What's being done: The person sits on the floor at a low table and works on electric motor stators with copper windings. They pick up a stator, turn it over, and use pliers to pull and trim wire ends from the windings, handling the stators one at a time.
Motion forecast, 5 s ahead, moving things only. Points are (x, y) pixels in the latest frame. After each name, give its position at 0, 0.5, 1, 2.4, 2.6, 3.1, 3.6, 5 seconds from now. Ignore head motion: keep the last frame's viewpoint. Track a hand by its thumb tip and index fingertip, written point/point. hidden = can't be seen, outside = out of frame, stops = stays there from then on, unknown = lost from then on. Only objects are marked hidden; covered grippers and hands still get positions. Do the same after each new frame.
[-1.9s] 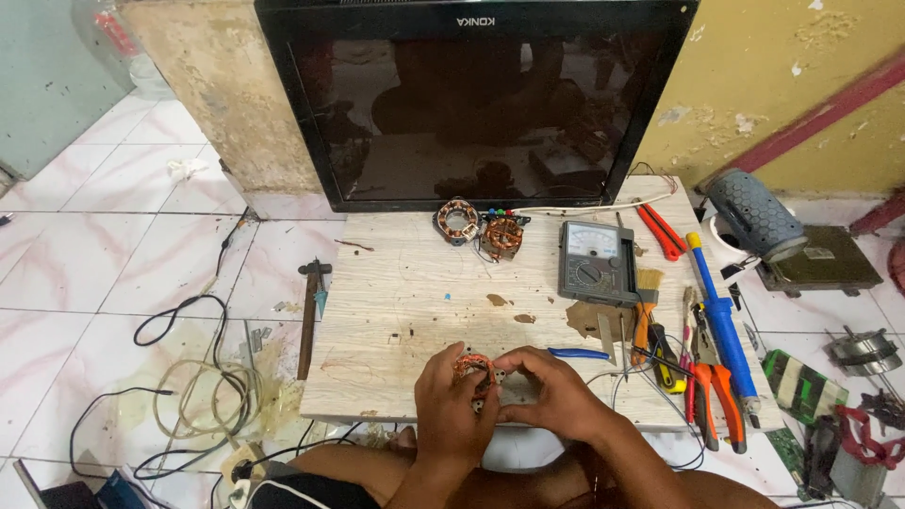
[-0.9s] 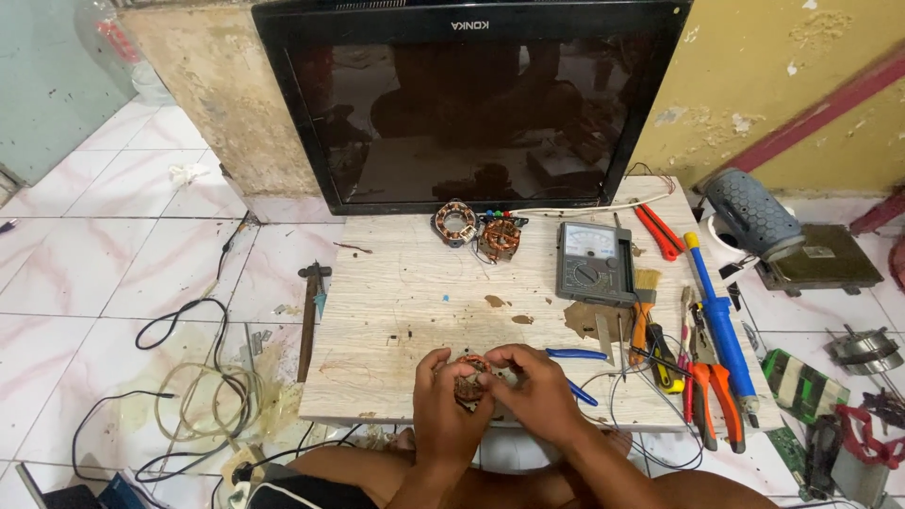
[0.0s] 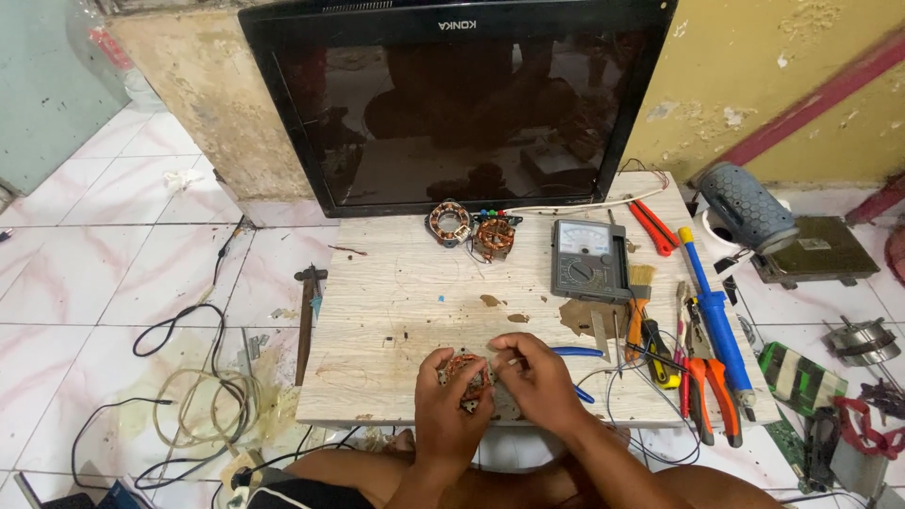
left hand: (491, 394)/(482, 361) (491, 393)/(471, 359) (491, 395)/(472, 358) (486, 399)/(483, 360) (489, 397)/(486, 360) (490, 399)/(486, 365) (489, 400)/(487, 362) (495, 393)/(462, 333)
right hand: (497, 365)/(491, 349) (503, 380)/(483, 359) (498, 380)/(492, 362) (507, 378)/(503, 376) (509, 381)/(506, 376) (514, 387)/(516, 380) (517, 378)/(515, 363) (562, 345)/(567, 331)

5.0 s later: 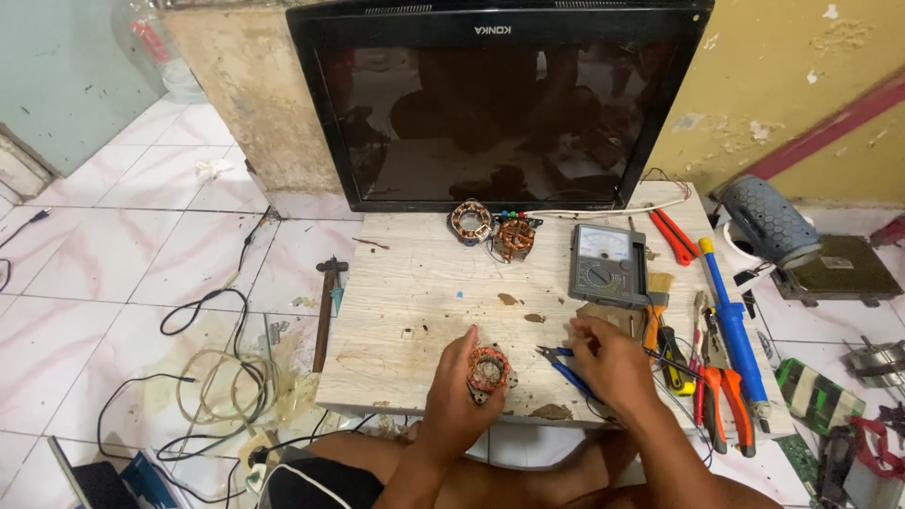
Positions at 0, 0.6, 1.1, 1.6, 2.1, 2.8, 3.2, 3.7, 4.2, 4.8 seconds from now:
blue-handled cutting pliers: (564, 363) (574, 324) (564, 342) (531, 365) (526, 373) (526, 368) (525, 370) (523, 370) stops
left hand: (505, 388)/(474, 328) (473, 363)/(457, 340) (476, 359)/(476, 352) (482, 361)/(485, 355) (483, 365)/(488, 359) (482, 361)/(486, 354) stops
right hand: (572, 345)/(577, 331) (578, 333)/(577, 331) (547, 364)/(558, 332) (527, 384)/(529, 353) (520, 391)/(521, 360) (525, 386)/(526, 359) (528, 386)/(529, 359) (529, 386)/(530, 358) (522, 391)/(522, 361) (516, 383)/(519, 350)

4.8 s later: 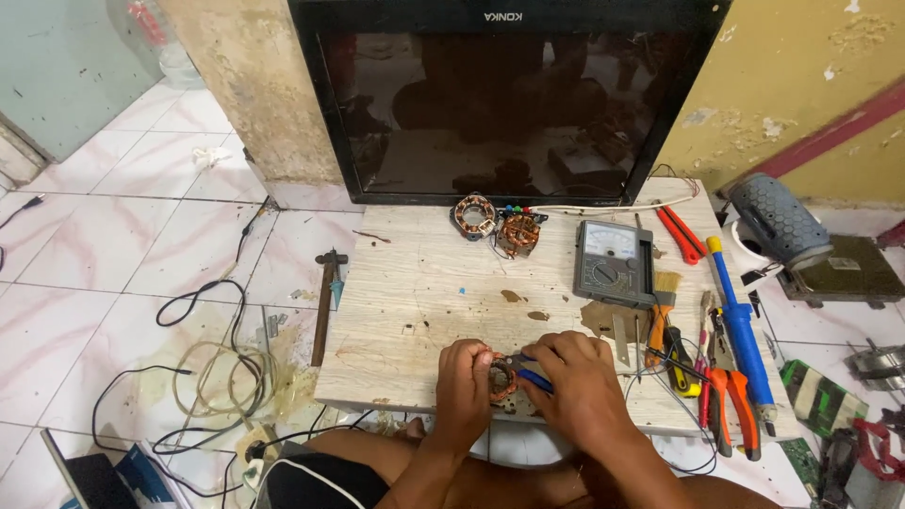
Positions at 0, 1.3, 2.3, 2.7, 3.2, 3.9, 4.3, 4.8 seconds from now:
square motor stator with copper windings: (501, 378) (497, 381) (502, 393) stops
right hand: (522, 384)/(526, 351) (523, 382)/(527, 353) (539, 391)/(539, 358) (539, 398)/(536, 364) stops

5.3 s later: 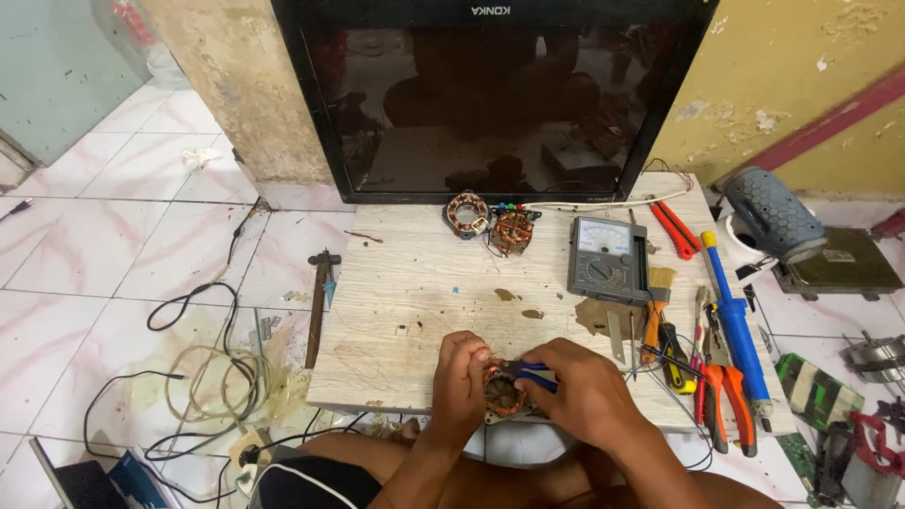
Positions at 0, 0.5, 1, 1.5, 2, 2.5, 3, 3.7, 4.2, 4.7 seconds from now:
blue-handled cutting pliers: (530, 372) (530, 376) (571, 345) (562, 343) (575, 349) stops
left hand: (482, 353)/(488, 348) (445, 342)/(456, 334) (436, 334)/(415, 301) (503, 374)/(487, 360) (499, 374)/(488, 360) (423, 338)/(426, 336) (443, 349)/(413, 313) (461, 356)/(461, 336) (464, 356)/(463, 340) (466, 357)/(466, 345)
right hand: (528, 388)/(528, 363) (528, 396)/(526, 361) (565, 360)/(577, 331) (546, 359)/(556, 345) (512, 435)/(510, 360) (514, 432)/(512, 352) (529, 393)/(530, 376) (500, 401)/(509, 393) (495, 398)/(496, 398) (555, 343)/(554, 342)

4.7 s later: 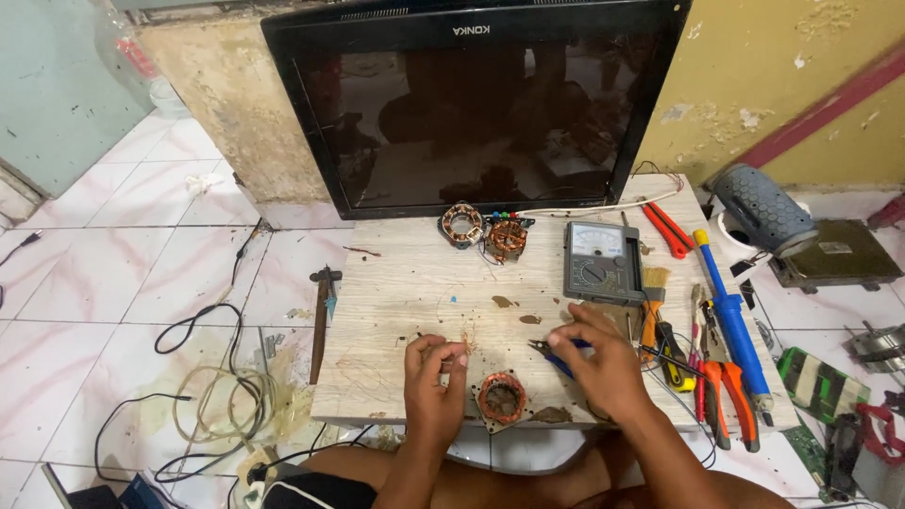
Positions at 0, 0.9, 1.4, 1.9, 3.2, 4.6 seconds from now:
square motor stator with copper windings: (501, 399) (494, 396) (497, 394) (489, 371) (511, 365) (485, 367)
left hand: (464, 362)/(464, 351) (476, 373)/(480, 363) (509, 444)/(495, 359) (473, 365)/(473, 351) (479, 361)/(476, 346) (477, 366)/(479, 342)
right hand: (551, 345)/(551, 345) (488, 403)/(493, 406) (545, 361)/(547, 329) (507, 399)/(502, 342) (518, 379)/(526, 348) (534, 375)/(541, 335)

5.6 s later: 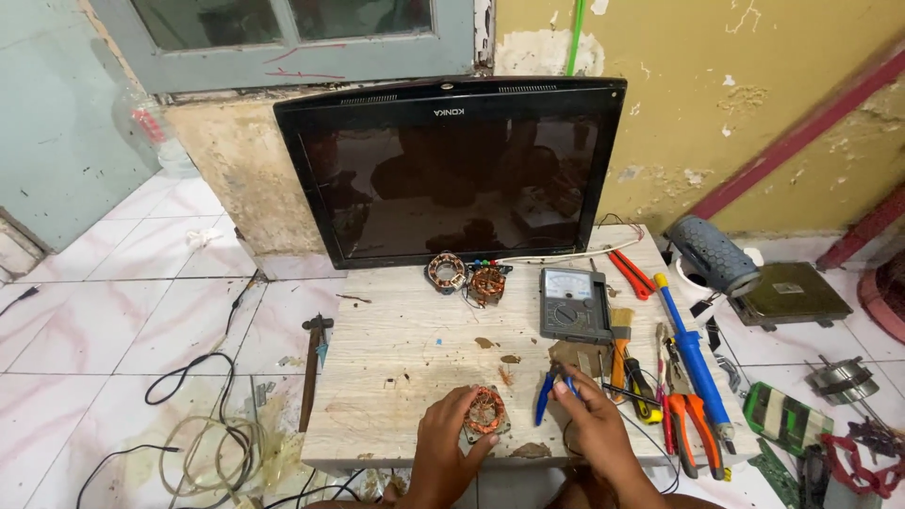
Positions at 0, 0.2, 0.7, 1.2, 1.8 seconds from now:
left hand: (494, 439)/(477, 391) (495, 452)/(470, 391) (447, 407)/(427, 377) (407, 394)/(407, 378) (310, 405)/(305, 392)
right hand: (560, 390)/(549, 398) (555, 394)/(550, 398) (545, 404)/(553, 395) (542, 407)/(552, 382) (487, 484)/(502, 399)

